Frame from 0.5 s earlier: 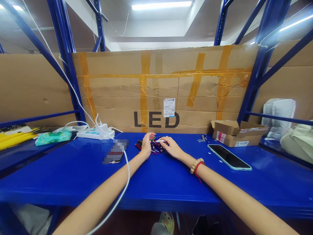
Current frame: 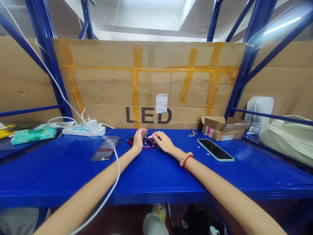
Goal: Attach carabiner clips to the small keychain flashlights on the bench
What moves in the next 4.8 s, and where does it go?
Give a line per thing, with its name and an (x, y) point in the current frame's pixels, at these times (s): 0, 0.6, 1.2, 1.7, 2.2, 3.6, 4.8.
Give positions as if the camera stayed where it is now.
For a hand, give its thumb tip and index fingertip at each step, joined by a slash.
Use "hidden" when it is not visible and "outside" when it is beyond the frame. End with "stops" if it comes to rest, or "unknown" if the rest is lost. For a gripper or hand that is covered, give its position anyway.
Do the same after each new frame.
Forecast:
small silver keychain flashlight: (152, 136) (157, 136) (156, 136) (157, 135) (157, 135) (156, 136) (180, 129)
right hand: (152, 135)/(152, 139) (151, 134)/(152, 139) (151, 135)/(153, 138) (151, 135)/(152, 137) (151, 136)/(152, 137) (153, 134)/(153, 138) (180, 130)/(178, 128)

